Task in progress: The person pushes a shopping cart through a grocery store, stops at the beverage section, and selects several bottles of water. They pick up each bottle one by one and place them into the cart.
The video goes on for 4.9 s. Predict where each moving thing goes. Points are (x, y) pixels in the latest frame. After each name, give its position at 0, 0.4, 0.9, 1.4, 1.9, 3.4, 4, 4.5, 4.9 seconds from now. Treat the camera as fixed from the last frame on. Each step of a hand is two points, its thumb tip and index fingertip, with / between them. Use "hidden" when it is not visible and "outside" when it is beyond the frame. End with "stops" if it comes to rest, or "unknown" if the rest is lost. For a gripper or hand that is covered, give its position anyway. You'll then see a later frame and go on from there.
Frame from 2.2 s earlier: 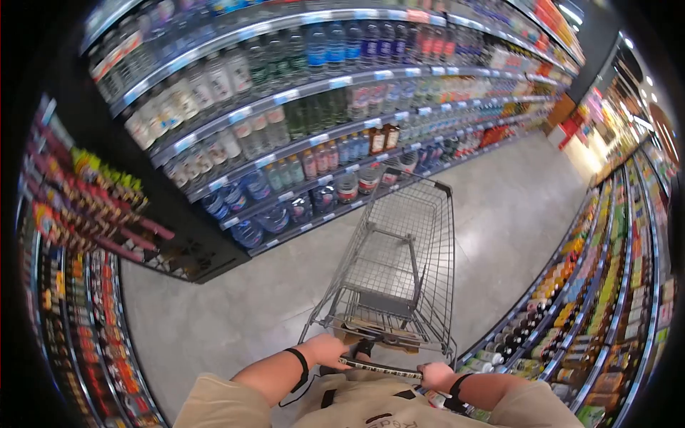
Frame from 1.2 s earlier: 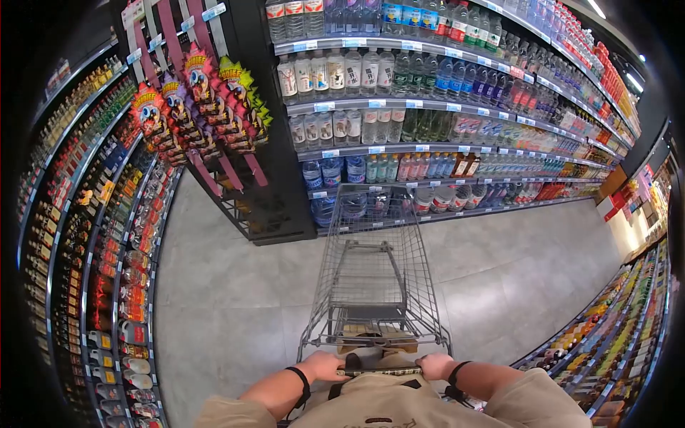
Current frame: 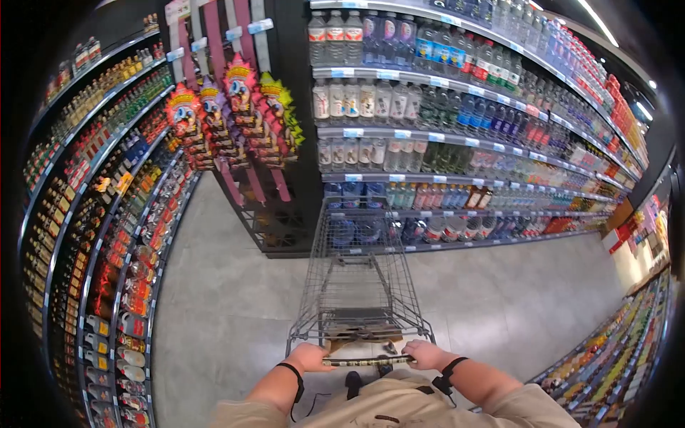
gray wire shopping cart: (356, 278) (352, 284) (339, 285) (351, 286) (346, 288) (350, 284) stops
green-label water bottle with white cap: (428, 106) (428, 106) (428, 106) (428, 106) (428, 106) (428, 106) (435, 110) (438, 110) (450, 116)
left hand: (334, 369)/(323, 357) (330, 369)/(316, 359) (346, 372)/(334, 363) (423, 367)/(421, 358) (423, 371)/(415, 359) (433, 132)/(428, 120) (432, 102)/(428, 99) (442, 110)/(436, 98) (458, 113)/(452, 102)
right hand: (411, 362)/(406, 354) (483, 366)/(484, 361) (515, 383)/(512, 383) (540, 366)/(537, 368) (526, 304)/(522, 306) (463, 121)/(452, 107) (447, 106)/(443, 102) (455, 111)/(441, 96) (461, 120)/(449, 104)

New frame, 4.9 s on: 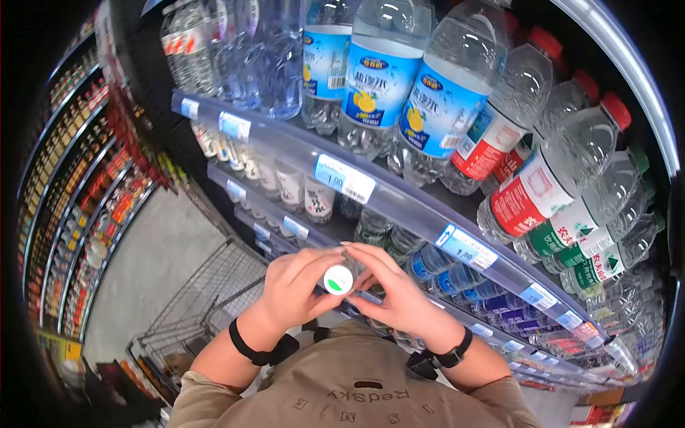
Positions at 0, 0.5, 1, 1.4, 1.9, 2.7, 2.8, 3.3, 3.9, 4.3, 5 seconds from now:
green-label water bottle with white cap: (341, 274) (321, 369) (283, 397) (225, 414) (195, 397) (234, 353) (239, 355) (247, 363) (233, 363) (234, 370) (234, 370)
left hand: (347, 287)/(340, 258) (329, 382)/(310, 370) (258, 411)/(248, 400) (201, 426)/(196, 417) (176, 401)/(173, 393) (232, 357)/(226, 355) (237, 361)/(232, 359) (240, 375)/(236, 371) (228, 372)/(227, 371) (211, 382)/(210, 375) (208, 370)/(208, 359)
right hand: (354, 302)/(345, 253) (339, 388)/(318, 363) (312, 408)/(297, 382) (243, 418)/(234, 397) (203, 392)/(200, 382) (236, 360)/(238, 351) (238, 363)/(242, 361) (253, 379)/(253, 375) (232, 350)/(235, 351) (272, 347)/(269, 342) (357, 376)/(352, 366)

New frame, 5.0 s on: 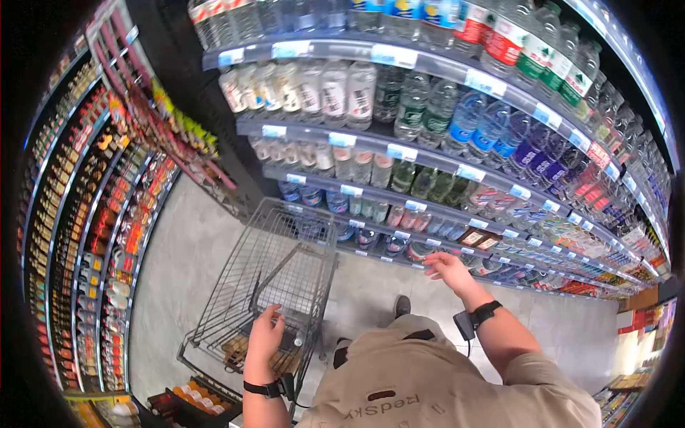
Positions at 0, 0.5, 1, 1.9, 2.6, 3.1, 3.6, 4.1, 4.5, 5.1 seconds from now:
green-label water bottle with white cap: (412, 107) (412, 107) (412, 107) hidden (426, 162) (418, 249) (345, 330) (290, 372) (270, 342) (300, 323)
left hand: (283, 318)/(280, 308) (384, 214)/(379, 200) (409, 134)/(404, 114) (419, 108)/(414, 94) (447, 156)/(444, 125) (468, 237)/(450, 200) (325, 348)/(307, 335) (237, 399)/(234, 399) (228, 359)/(224, 357) (275, 315)/(271, 315)
right hand: (435, 265)/(426, 259) (492, 233)/(482, 219) (476, 167)/(460, 130) (442, 128)/(433, 91) (468, 164)/(446, 122) (447, 250)/(414, 228) (388, 329)/(359, 313) (306, 370)/(290, 358) (259, 319)/(257, 319) (287, 310)/(291, 314)

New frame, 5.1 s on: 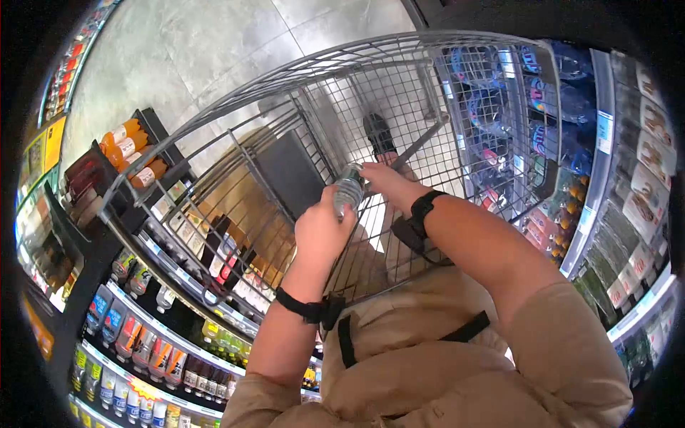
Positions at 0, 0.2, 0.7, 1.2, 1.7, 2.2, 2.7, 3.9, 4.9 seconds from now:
green-label water bottle with white cap: (349, 189) (343, 186) (342, 187) (340, 197) (342, 202) stops
green-label water bottle with white cap: (619, 372) (619, 372) (619, 372) (619, 372) (619, 372) (619, 372) (619, 372) (619, 372) (608, 389)
left hand: (348, 207)/(336, 190) (347, 199)/(335, 185) (346, 206)/(330, 193) (334, 224)/(317, 203) (256, 351)/(241, 331) (301, 390)/(294, 375) (458, 399)/(471, 386) (610, 398)/(622, 393) (600, 401)/(613, 401)
right hand: (357, 174)/(353, 174) (354, 177)/(349, 174) (350, 184)/(349, 175) (370, 200)/(365, 184) (476, 275)/(464, 258) (497, 345)/(496, 333) (512, 366)/(513, 358) (568, 417)/(591, 411) (575, 419)/(598, 410)

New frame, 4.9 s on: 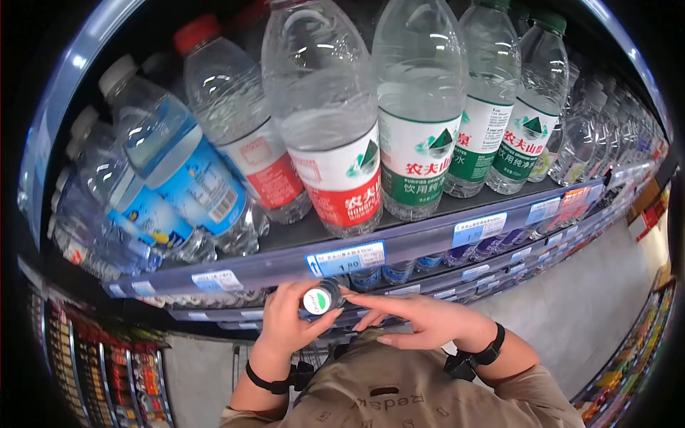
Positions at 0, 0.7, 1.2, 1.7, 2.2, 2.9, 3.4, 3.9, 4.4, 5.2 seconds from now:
green-label water bottle with white cap: (323, 297) (389, 382) outside outside outside outside (305, 427) outside stops
left hand: (338, 303)/(316, 276) (403, 403)/(381, 388) outside outside outside outside outside outside outside outside
right hand: (385, 341)/(349, 296) (410, 391)/(382, 365) outside/(354, 424) outside outside (278, 427)/(285, 425) outside/(298, 426) (289, 423)/(294, 421) outside/(287, 427) (367, 404)/(361, 401)

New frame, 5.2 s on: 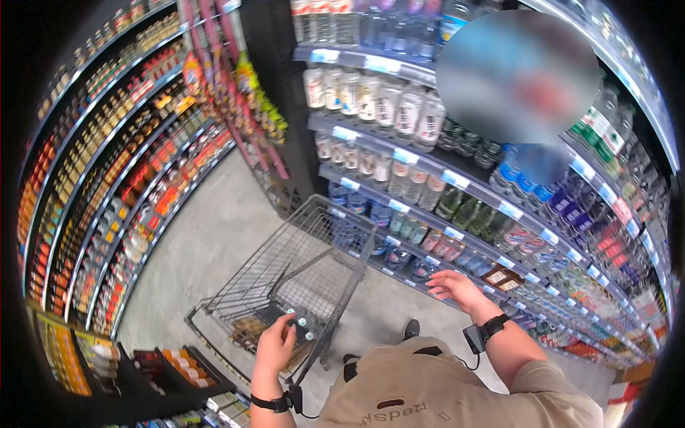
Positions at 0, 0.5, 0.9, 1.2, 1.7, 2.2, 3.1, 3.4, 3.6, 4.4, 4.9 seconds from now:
blue-label water bottle with blue cap: (511, 168) (511, 168) (511, 168) (511, 168) (511, 175) (512, 172) (452, 263) (376, 308) (316, 343) (280, 330) (275, 296)
left hand: (295, 330)/(293, 317) (420, 245)/(420, 229) (494, 203)/(495, 188) (512, 169)/(512, 151) (518, 159)/(519, 152) (523, 179)/(526, 154) (490, 264)/(478, 225) (382, 322)/(348, 293) (292, 366)/(264, 344) (241, 333)/(242, 332) (264, 288)/(260, 288)
right hand: (440, 280)/(432, 278) (536, 263)/(530, 252) (552, 240)/(546, 215) (546, 213)/(545, 176) (539, 185)/(541, 155) (546, 203)/(541, 167) (473, 279)/(451, 251) (419, 317)/(389, 295) (373, 343)/(341, 325) (296, 301)/(296, 312) (283, 278)/(284, 284)

